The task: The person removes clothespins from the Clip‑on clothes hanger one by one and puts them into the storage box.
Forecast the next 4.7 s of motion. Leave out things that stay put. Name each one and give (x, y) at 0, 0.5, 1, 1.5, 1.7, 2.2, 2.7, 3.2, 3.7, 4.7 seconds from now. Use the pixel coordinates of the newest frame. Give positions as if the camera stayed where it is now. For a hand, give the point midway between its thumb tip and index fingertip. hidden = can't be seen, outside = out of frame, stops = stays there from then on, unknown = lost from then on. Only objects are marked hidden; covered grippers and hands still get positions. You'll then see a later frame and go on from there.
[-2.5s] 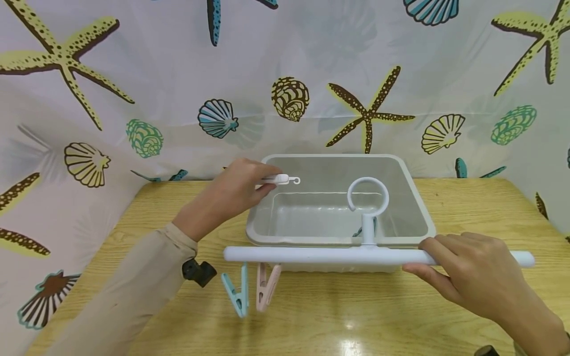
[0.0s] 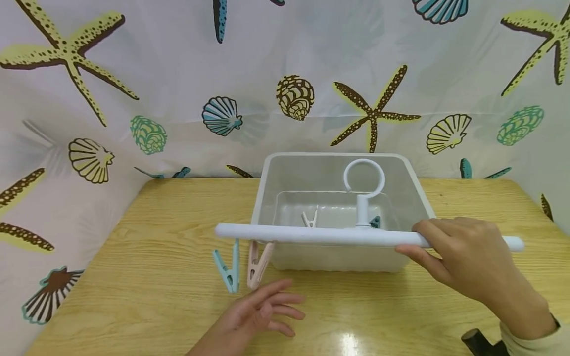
pink clothespin: (257, 266) (258, 262) (264, 260) (251, 248) (251, 247) (244, 251) (234, 255) (232, 254) (259, 273) (237, 256)
light teal clothespin: (229, 271) (222, 265) (220, 254) (217, 242) (209, 243) (214, 237) (217, 234) (208, 256) (216, 245) (218, 283)
left hand: (268, 277) (253, 250) (260, 253) (243, 242) (241, 242) (234, 248) (225, 248) (224, 250) (238, 262) (224, 252)

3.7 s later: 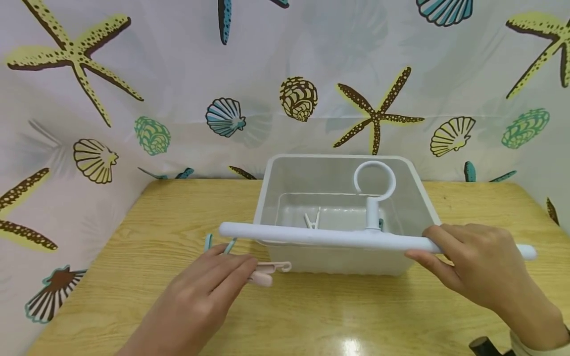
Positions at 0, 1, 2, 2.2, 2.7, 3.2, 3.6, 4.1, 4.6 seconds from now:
pale blue clothes hanger: (372, 239) (367, 245) (365, 251) (367, 253) (368, 253) stops
pink clothespin: (261, 274) (240, 256) (254, 230) (257, 227) (266, 216) (270, 209) (272, 200) (272, 194) (275, 183)
light teal clothespin: (218, 245) (220, 284) (223, 289) (225, 288) (226, 289) stops
left hand: (241, 262) (227, 252) (243, 230) (247, 226) (248, 217) (250, 212) (254, 205) (254, 198) (256, 190)

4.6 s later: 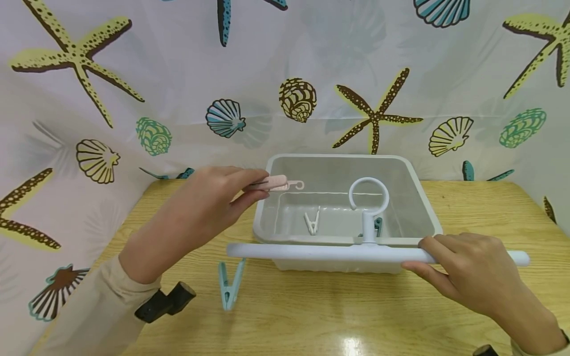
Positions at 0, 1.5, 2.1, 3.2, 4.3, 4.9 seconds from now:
pale blue clothes hanger: (369, 253) (383, 264) (380, 276) (353, 255) (359, 241) (352, 239)
pink clothespin: (274, 183) (291, 185) (281, 188) (304, 202) stops
light teal clothespin: (230, 289) (239, 307) (231, 314) (223, 279) (221, 262) (223, 266)
left hand: (256, 190) (267, 190) (261, 193) (259, 171) (214, 219) (223, 247)
right hand: (393, 256) (409, 266) (405, 277) (374, 256) (378, 246) (373, 242)

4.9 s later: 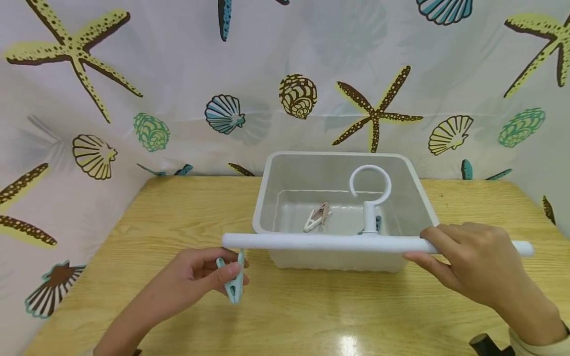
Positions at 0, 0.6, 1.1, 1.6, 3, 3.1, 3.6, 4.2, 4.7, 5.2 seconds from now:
pale blue clothes hanger: (370, 243) (368, 243) (374, 236) (383, 226) (373, 228) (373, 230) (369, 237) (366, 239) stops
light teal clothespin: (233, 281) (240, 281) (238, 272) (238, 254) (226, 237) (226, 240) (214, 276) (214, 277) (218, 276) (227, 257)
left hand: (232, 260) (238, 271) (239, 264) (242, 243) (222, 236) (224, 237) (210, 276) (211, 278) (217, 277) (223, 260)
right hand: (392, 246) (393, 244) (395, 239) (403, 233) (398, 239) (397, 240) (392, 242) stops

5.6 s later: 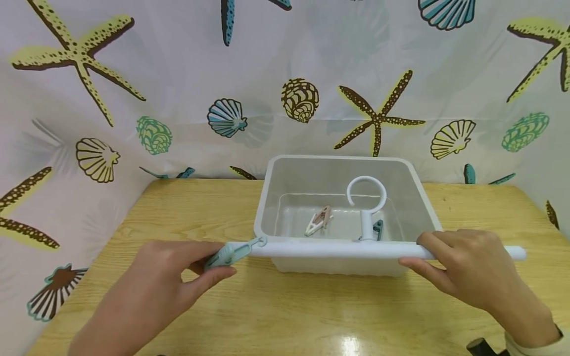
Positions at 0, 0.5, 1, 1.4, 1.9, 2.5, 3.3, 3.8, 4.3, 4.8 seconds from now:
pale blue clothes hanger: (367, 249) (369, 250) (369, 251) (370, 252) (370, 253) (370, 253) (371, 257) stops
light teal clothespin: (230, 254) (231, 251) (229, 250) (228, 248) (234, 234) (249, 216) (258, 196) (267, 190) (276, 199) (282, 191)
left hand: (226, 260) (227, 257) (226, 253) (225, 250) (230, 241) (239, 226) (246, 207) (251, 195) (263, 185) (269, 180)

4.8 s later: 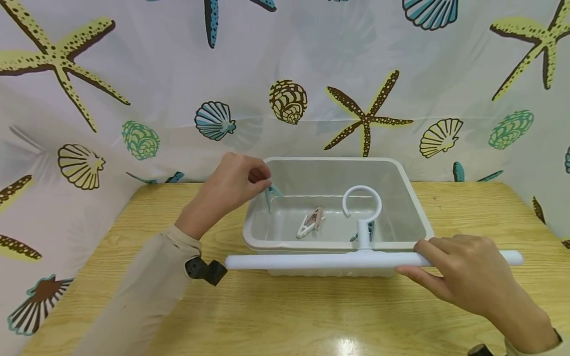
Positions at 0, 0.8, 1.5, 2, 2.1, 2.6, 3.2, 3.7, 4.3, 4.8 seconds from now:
pale blue clothes hanger: (364, 259) (365, 260) (361, 275) (358, 303) (358, 310) (353, 333) (345, 340) (338, 340) (335, 341) (334, 337)
light teal clothespin: (271, 194) (285, 238) stops
left hand: (258, 182) (258, 179) (260, 255) (257, 300) (255, 307) (250, 323) (247, 326) stops
right hand: (388, 259) (389, 259) (385, 272) (381, 296) (381, 303) (375, 318) (365, 324) (356, 327) (354, 328) (354, 324)

